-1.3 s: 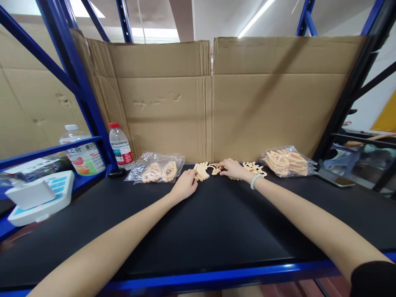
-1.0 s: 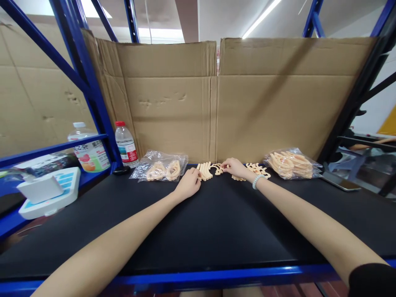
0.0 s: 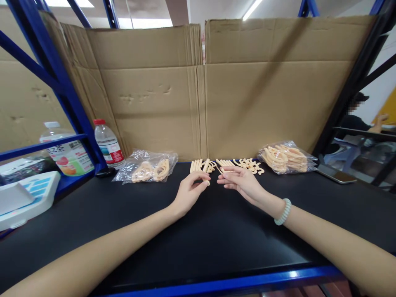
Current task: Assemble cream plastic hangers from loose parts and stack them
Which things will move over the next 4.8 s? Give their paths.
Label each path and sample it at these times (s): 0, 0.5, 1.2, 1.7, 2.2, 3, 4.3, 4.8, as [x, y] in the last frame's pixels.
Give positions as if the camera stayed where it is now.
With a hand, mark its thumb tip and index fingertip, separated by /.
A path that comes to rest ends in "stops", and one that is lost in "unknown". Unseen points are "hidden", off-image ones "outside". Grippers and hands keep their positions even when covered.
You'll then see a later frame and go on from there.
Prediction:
cream plastic hanger arm: [202, 179] [205, 172] [198, 180] [198, 184] [197, 186] [198, 183] [197, 174] [195, 175]
cream plastic hanger hook: [220, 170] [213, 178] [225, 173] [222, 176] [222, 178] [223, 176] [216, 168] [216, 166]
left hand: [208, 182]/[210, 181] [207, 184]/[203, 169] [210, 187]/[204, 182] [211, 187]/[206, 187] [212, 190]/[212, 192] [214, 190]/[211, 180] [214, 185]/[211, 181] [211, 183]/[208, 180]
right hand: [222, 175]/[220, 170] [219, 175]/[215, 177] [219, 182]/[221, 181] [217, 182]/[219, 184] [217, 183]/[221, 185] [215, 185]/[221, 187] [226, 175]/[220, 177] [232, 160]/[228, 161]

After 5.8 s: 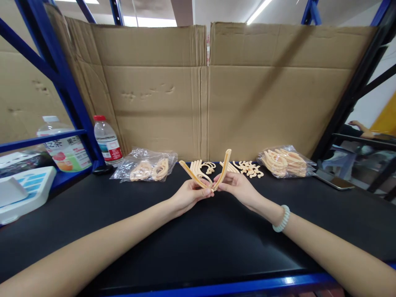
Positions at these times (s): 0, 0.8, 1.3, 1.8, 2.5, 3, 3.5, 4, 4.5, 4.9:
cream plastic hanger arm: [196, 178] [196, 178] [195, 173] [188, 170] [198, 190] stops
cream plastic hanger hook: [208, 177] [209, 176] [213, 167] [211, 165] [215, 177] [219, 174] stops
cream plastic hanger arm: [224, 172] [220, 175] [228, 176] [224, 182] [229, 189] [230, 186] stops
left hand: [214, 193]/[210, 189] [214, 192]/[209, 190] [211, 182]/[207, 181] [194, 173]/[192, 170] [187, 193]/[183, 191] [190, 186]/[185, 186] [181, 177]/[183, 177] [183, 183]/[185, 183] [189, 188]/[190, 186] [187, 184]/[189, 182]
right hand: [216, 186]/[215, 181] [214, 190]/[212, 187] [219, 183]/[221, 178] [233, 184]/[234, 182] [243, 191]/[242, 190] [242, 189]/[242, 188] [251, 182]/[252, 184] [246, 181]/[252, 184] [248, 186]/[249, 186] [249, 184]/[249, 185]

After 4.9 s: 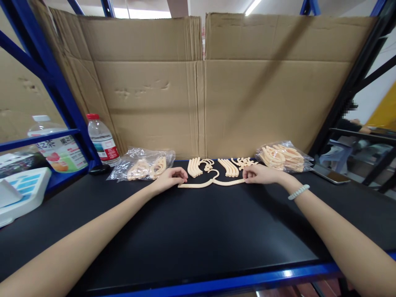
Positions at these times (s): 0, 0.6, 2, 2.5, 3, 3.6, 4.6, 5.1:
cream plastic hanger arm: [189, 167] [189, 167] [187, 169] [185, 169] [197, 176] [200, 175] [195, 182] [197, 184]
cream plastic hanger hook: [210, 162] [210, 162] [206, 164] [211, 154] [216, 172] [209, 182] [219, 172] [219, 172]
left hand: [184, 181]/[187, 179] [181, 175]/[188, 173] [185, 177]/[192, 175] [185, 174]/[187, 177] [200, 175]/[202, 175] [208, 185]/[195, 182] [210, 188]/[204, 187] [211, 188]/[204, 188]
right hand: [247, 181]/[247, 181] [254, 179]/[247, 181] [209, 168]/[207, 168] [214, 155]/[214, 156] [215, 178]/[217, 173] [213, 182]/[214, 181] [214, 181]/[218, 183] [214, 181]/[218, 184]

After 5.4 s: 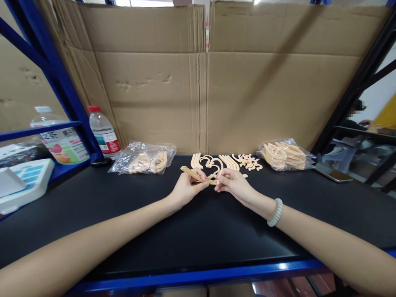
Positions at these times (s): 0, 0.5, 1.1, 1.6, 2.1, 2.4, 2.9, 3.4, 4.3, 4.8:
cream plastic hanger arm: [198, 177] [199, 176] [198, 173] [198, 172] [197, 171] [197, 171] [196, 170] stops
cream plastic hanger hook: [221, 166] [221, 166] [221, 166] [218, 167] [214, 166] [214, 165] [213, 164] [212, 165] [208, 170] [211, 165]
cream plastic hanger arm: [225, 161] [225, 161] [225, 161] [225, 161] [225, 162] [226, 162] [222, 156] [223, 157] [218, 166] [219, 162]
left hand: [211, 183]/[204, 182] [212, 183]/[205, 177] [209, 180]/[203, 171] [215, 184]/[208, 176] [213, 181]/[205, 175] [213, 181]/[205, 176] [212, 180]/[204, 175] [212, 181]/[204, 174] [214, 184]/[205, 178] [212, 182]/[203, 175]
right hand: [214, 176]/[219, 180] [213, 177]/[220, 180] [212, 178]/[217, 182] [211, 179]/[213, 183] [228, 168]/[227, 167] [226, 170]/[223, 171] [233, 154]/[229, 155] [223, 171]/[223, 160] [214, 182]/[213, 177] [212, 182]/[213, 177]

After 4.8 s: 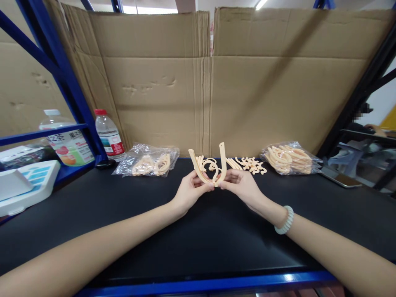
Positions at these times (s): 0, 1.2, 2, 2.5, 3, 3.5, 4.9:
cream plastic hanger arm: [199, 171] [201, 188] [201, 187] [202, 187] [202, 187] [200, 186] [198, 186]
cream plastic hanger arm: [223, 166] [233, 186] stops
left hand: [216, 186]/[207, 179] [190, 185]/[189, 184] [196, 189]/[200, 182] [198, 189]/[199, 186] [196, 188]/[198, 185] [196, 183]/[197, 182] [190, 171]/[192, 173]
right hand: [217, 186]/[218, 181] [244, 184]/[244, 179] [241, 187]/[239, 180] [242, 187]/[241, 184] [241, 186]/[241, 183] [241, 186]/[241, 184] [268, 147]/[264, 153]

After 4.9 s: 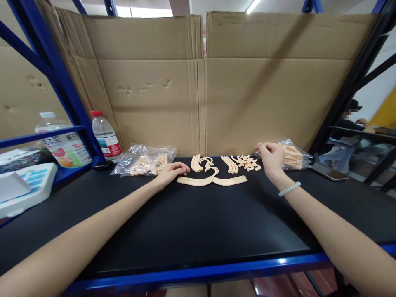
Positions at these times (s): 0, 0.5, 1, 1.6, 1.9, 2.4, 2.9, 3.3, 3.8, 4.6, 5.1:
cream plastic hanger arm: [193, 163] [193, 163] [193, 163] [193, 163] [193, 163] [187, 165] [182, 159] [198, 177] [196, 173] [195, 179] [197, 179]
cream plastic hanger hook: [209, 159] [209, 159] [209, 159] [209, 159] [206, 160] [206, 158] [209, 151] [223, 166] [219, 162] [215, 164] [218, 165]
left hand: [187, 169]/[189, 171] [187, 171]/[189, 171] [184, 170]/[190, 170] [184, 168]/[194, 165] [184, 170]/[194, 168] [186, 170]/[192, 171] [182, 162]/[186, 163] [204, 175]/[203, 175] [207, 180]/[204, 177] [211, 184]/[203, 184] [213, 186]/[206, 187]
right hand: [260, 145]/[257, 150] [249, 151]/[248, 156] [245, 154]/[244, 160] [225, 161]/[221, 161] [209, 163]/[213, 165] [209, 166]/[210, 164] [210, 155]/[217, 160] [214, 171]/[218, 171] [212, 176]/[215, 181] [212, 179]/[216, 182] [211, 181]/[218, 183]

